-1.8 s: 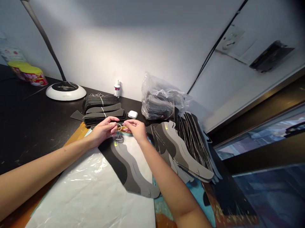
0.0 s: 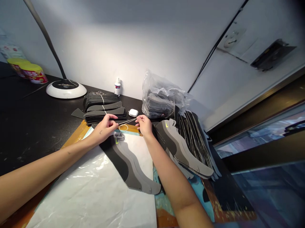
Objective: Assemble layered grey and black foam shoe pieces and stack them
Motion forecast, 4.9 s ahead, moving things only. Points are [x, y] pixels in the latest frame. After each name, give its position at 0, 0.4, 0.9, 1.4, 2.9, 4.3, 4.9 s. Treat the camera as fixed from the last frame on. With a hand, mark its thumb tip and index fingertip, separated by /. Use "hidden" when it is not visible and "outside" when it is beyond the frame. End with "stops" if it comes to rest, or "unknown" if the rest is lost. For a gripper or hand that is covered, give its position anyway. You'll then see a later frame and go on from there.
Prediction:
white rubber band: [127, 122] [130, 121] [127, 117] [126, 120] [123, 122] [119, 127] [123, 124]
left hand: [119, 125]/[117, 119] [118, 123]/[113, 121] [116, 118]/[110, 117] [117, 119]/[105, 122] [122, 122]/[119, 123] [118, 127]/[116, 127] [122, 126]/[123, 125]
right hand: [138, 117]/[136, 119] [144, 117]/[142, 118] [143, 116]/[141, 118] [140, 116]/[138, 119] [127, 120]/[127, 122] [120, 124]/[121, 126] [124, 120]/[123, 122]

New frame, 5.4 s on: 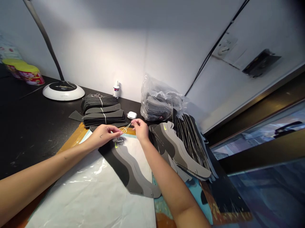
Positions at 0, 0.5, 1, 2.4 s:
white rubber band: [127, 127] [129, 127] [126, 127] [119, 129]
left hand: [124, 133]/[122, 136] [123, 134]/[120, 137] [122, 132]/[119, 135] [122, 129]/[123, 128]
right hand: [132, 120]/[131, 123] [138, 119]/[137, 122] [134, 120]/[133, 122] [122, 127]/[122, 125]

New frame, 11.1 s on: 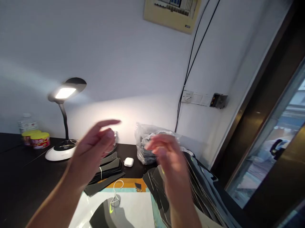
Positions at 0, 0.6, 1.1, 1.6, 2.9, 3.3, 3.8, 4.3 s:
white rubber band: hidden [132, 149] [128, 164] hidden [131, 164] [129, 165] [131, 161] [132, 163]
left hand: [114, 133]/[120, 127] [131, 148]/[136, 141] [127, 171]/[128, 167] [134, 170]/[134, 162] [126, 157]/[125, 158] [124, 158]/[123, 160] [128, 160]/[127, 162] [129, 160]/[128, 162]
right hand: [150, 150]/[144, 141] [131, 145]/[133, 153] [125, 153]/[130, 143] [108, 181]/[100, 164] [133, 174]/[139, 177] [132, 176]/[139, 178] [130, 170]/[134, 163] [138, 164]/[138, 167]

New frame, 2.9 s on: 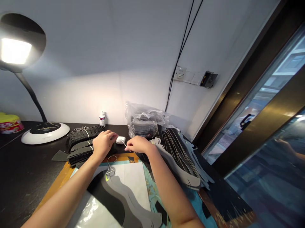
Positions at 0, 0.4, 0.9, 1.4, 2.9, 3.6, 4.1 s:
white rubber band: [122, 142] [121, 143] [122, 139] [124, 141] [140, 137] [135, 134] [135, 133]
left hand: [117, 136]/[116, 138] [115, 137]/[114, 139] [119, 139]/[118, 140] [120, 139]/[119, 140] [141, 136]/[140, 136] [136, 134]/[135, 134] [136, 135]/[135, 134]
right hand: [125, 150]/[131, 152] [124, 152]/[131, 153] [122, 147]/[126, 141] [129, 142]/[130, 144] [138, 141]/[143, 141] [133, 135]/[136, 138] [132, 135]/[137, 139]

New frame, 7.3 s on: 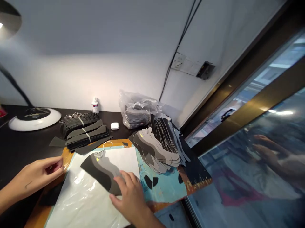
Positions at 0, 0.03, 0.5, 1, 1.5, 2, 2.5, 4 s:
layered grey and black foam shoe piece: [106, 174] [104, 172] [106, 167] [106, 167] [106, 167] [77, 180] [64, 201] [64, 201]
stack of layered grey and black foam shoe pieces: [155, 148] [155, 148] [152, 144] [148, 143] [123, 156] [132, 156] [124, 163] [127, 162]
right hand: [109, 195]/[113, 178] [106, 196]/[111, 177] [146, 155]/[154, 143] [148, 150]/[155, 137] [120, 174]/[131, 151] [127, 172]/[134, 155] [128, 177]/[129, 162] [124, 179]/[132, 161]

